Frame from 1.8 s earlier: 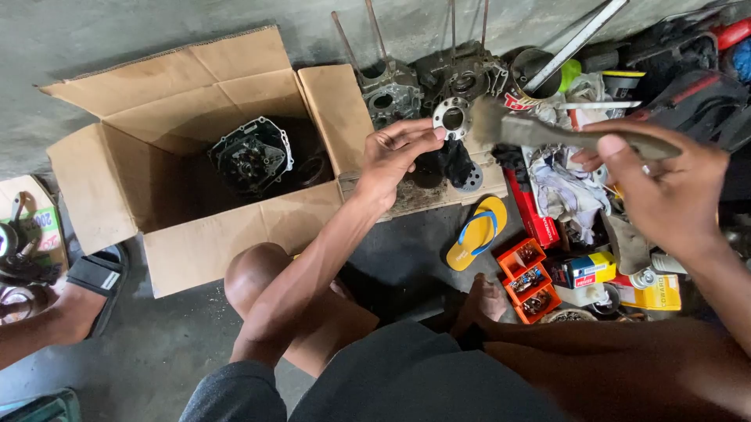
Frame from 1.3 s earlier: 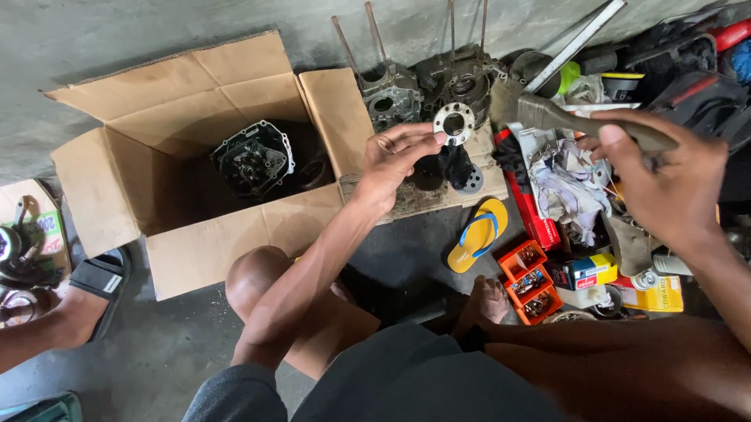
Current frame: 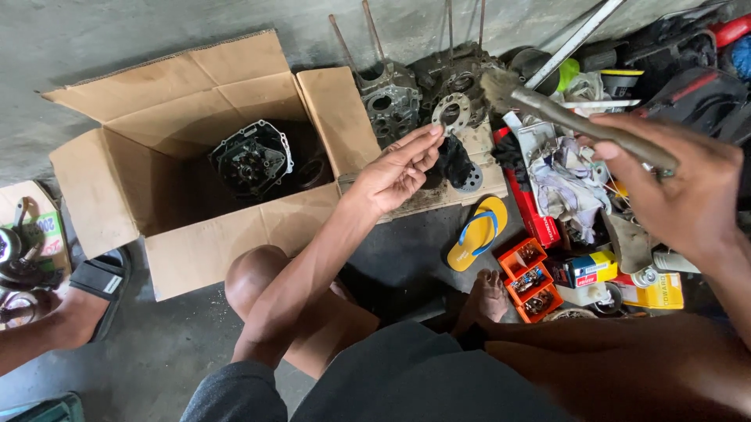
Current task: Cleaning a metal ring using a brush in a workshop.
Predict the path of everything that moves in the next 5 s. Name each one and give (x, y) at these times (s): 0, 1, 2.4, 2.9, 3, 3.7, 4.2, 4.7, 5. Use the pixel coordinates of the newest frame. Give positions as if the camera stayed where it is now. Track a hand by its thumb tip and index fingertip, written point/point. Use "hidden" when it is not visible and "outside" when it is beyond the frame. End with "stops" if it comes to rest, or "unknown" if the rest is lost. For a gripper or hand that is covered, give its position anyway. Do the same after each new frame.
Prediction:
perforated metal ring: (451, 113) (461, 144) (443, 107) (458, 121) (462, 126) (467, 144) (482, 175) (456, 125) (443, 105)
dirty paintbrush: (575, 122) (568, 177) (553, 164) (541, 166) (547, 163) (569, 156) (593, 130) (565, 149) (544, 167)
left hand: (432, 137)/(441, 127) (440, 163)/(444, 152) (430, 132)/(431, 120) (441, 146)/(443, 131) (444, 149)/(447, 135) (452, 165)/(452, 148) (461, 190)/(465, 179) (438, 148)/(437, 131) (432, 128)/(430, 118)
right hand: (603, 143)/(606, 116) (609, 199)/(597, 165) (589, 194)/(582, 162) (576, 195)/(564, 159) (579, 189)/(566, 158) (598, 167)/(601, 146) (631, 156)/(622, 123) (603, 183)/(592, 150) (580, 194)/(567, 159)

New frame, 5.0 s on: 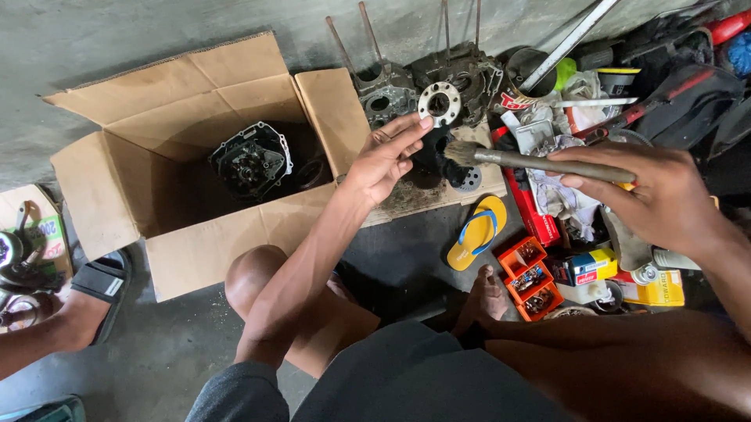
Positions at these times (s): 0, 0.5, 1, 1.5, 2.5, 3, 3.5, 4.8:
perforated metal ring: (439, 103) (459, 126) (458, 129) (480, 166) (442, 111) (458, 128) (472, 161) (458, 133)
dirty paintbrush: (539, 163) (544, 151) (560, 141) (572, 119) (531, 158) (547, 146) (570, 127) (524, 174)
left hand: (428, 126)/(426, 116) (445, 152)/(443, 137) (445, 152)/(444, 142) (459, 183)/(463, 169) (430, 135)/(428, 123) (445, 153)/(444, 135) (456, 175)/(457, 158) (444, 153)/(441, 137)
right hand: (575, 189)/(562, 154) (573, 156)/(562, 136) (597, 145)/(584, 144) (607, 141)/(597, 119) (569, 185)/(556, 148) (577, 147)/(566, 134) (597, 144)/(593, 118) (558, 203)/(542, 169)

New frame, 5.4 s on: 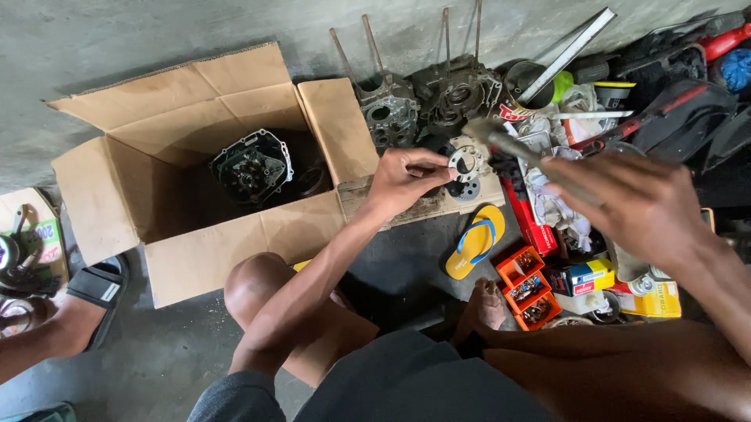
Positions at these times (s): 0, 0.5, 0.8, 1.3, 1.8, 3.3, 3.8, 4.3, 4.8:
perforated metal ring: (465, 164) (448, 139) (441, 125) (462, 159) (468, 162) (468, 172) (460, 150) (440, 119) (467, 159)
dirty paintbrush: (530, 159) (498, 161) (492, 183) (511, 192) (512, 164) (534, 162) (506, 162) (498, 190) (517, 192)
left hand: (454, 178)/(451, 163) (437, 159)/(433, 140) (430, 143)/(424, 126) (450, 173)/(447, 160) (451, 178)/(452, 159) (455, 183)/(454, 169) (448, 163)/(445, 148) (427, 143)/(421, 124) (453, 172)/(451, 157)
right hand: (558, 188)/(550, 164) (594, 195)/(515, 184) (570, 213)/(515, 198) (550, 225)/(523, 192) (560, 198)/(529, 181) (565, 195)/(551, 168) (562, 202)/(525, 178) (562, 220)/(517, 201) (550, 223)/(530, 193)

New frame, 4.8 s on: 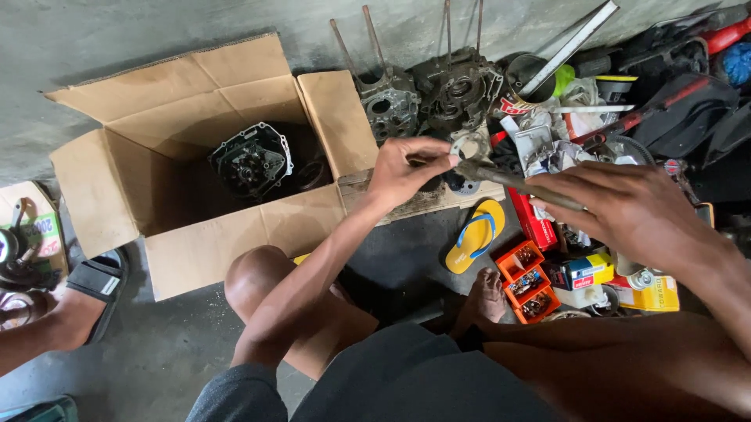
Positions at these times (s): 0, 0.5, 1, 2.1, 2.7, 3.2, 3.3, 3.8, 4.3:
perforated metal ring: (468, 151) (473, 168) (461, 142) (468, 127) (480, 147) (487, 169) (488, 170) (492, 174) (467, 147)
dirty paintbrush: (519, 184) (549, 147) (508, 155) (529, 167) (539, 179) (535, 174) (533, 177) (536, 176) (537, 167)
left hand: (454, 164)/(452, 149) (460, 180)/(458, 167) (449, 155)/(447, 139) (456, 150)/(450, 136) (465, 168)/(465, 154) (471, 186)/(471, 154) (472, 183)/(474, 165) (472, 173)/(480, 168) (451, 153)/(452, 146)
right hand: (552, 215)/(532, 184) (573, 184)/(566, 154) (563, 193)/(526, 171) (553, 130)/(534, 153) (503, 160)/(506, 162) (513, 178)/(508, 170) (508, 186)/(504, 175) (511, 181)/(508, 175) (525, 164)/(576, 213)

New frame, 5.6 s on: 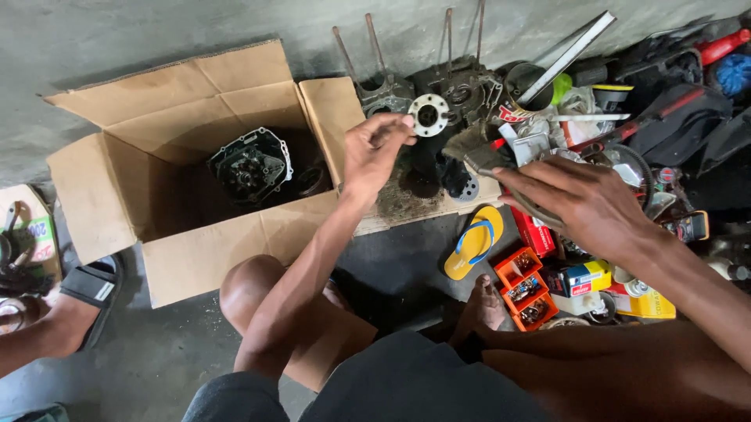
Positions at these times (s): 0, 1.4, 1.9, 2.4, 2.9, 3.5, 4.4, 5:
perforated metal ring: (428, 115) (456, 142) (450, 129) (455, 136) (466, 172) (461, 151) (464, 160) (465, 166)
dirty paintbrush: (499, 173) (537, 153) (488, 168) (496, 195) (528, 174) (515, 163) (504, 191) (554, 140)
left hand: (412, 128)/(409, 118) (439, 150)/(440, 143) (433, 137)/(434, 134) (432, 146)/(437, 135) (451, 172)/(452, 167) (444, 159)/(445, 149) (442, 167)/(447, 157) (450, 168)/(451, 164)
right hand: (579, 190)/(500, 172) (542, 175)/(540, 146) (523, 204)/(489, 179) (506, 220)/(492, 192) (544, 189)/(527, 171) (521, 180)/(509, 157) (512, 209)/(499, 191) (558, 160)/(559, 139)

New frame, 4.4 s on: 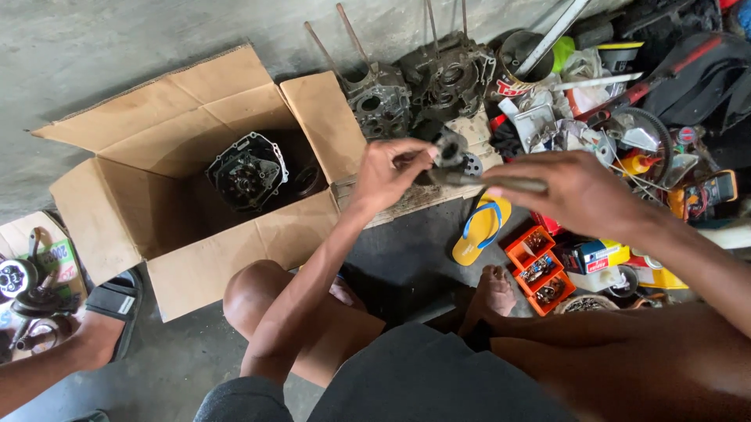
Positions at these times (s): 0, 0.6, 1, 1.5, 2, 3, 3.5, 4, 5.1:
perforated metal ring: (449, 149) (449, 155) (442, 141) (433, 131) (453, 156) (422, 115) (447, 149) (451, 145) (454, 154)
dirty paintbrush: (487, 181) (536, 122) (475, 148) (468, 168) (509, 177) (470, 184) (509, 173) (504, 134) (508, 170)
left hand: (426, 158)/(431, 147) (432, 160)/(435, 154) (425, 150)/(427, 139) (420, 139)/(419, 133) (436, 164)/(436, 157) (404, 126)/(407, 120) (428, 153)/(430, 145) (431, 152)/(433, 142) (436, 156)/(438, 150)
right hand: (497, 200)/(483, 180) (541, 143)/(541, 120) (523, 172)/(479, 158) (545, 186)/(478, 177) (522, 191)/(501, 172) (491, 204)/(470, 187) (518, 191)/(505, 167) (518, 160)/(509, 145) (519, 187)/(505, 167)

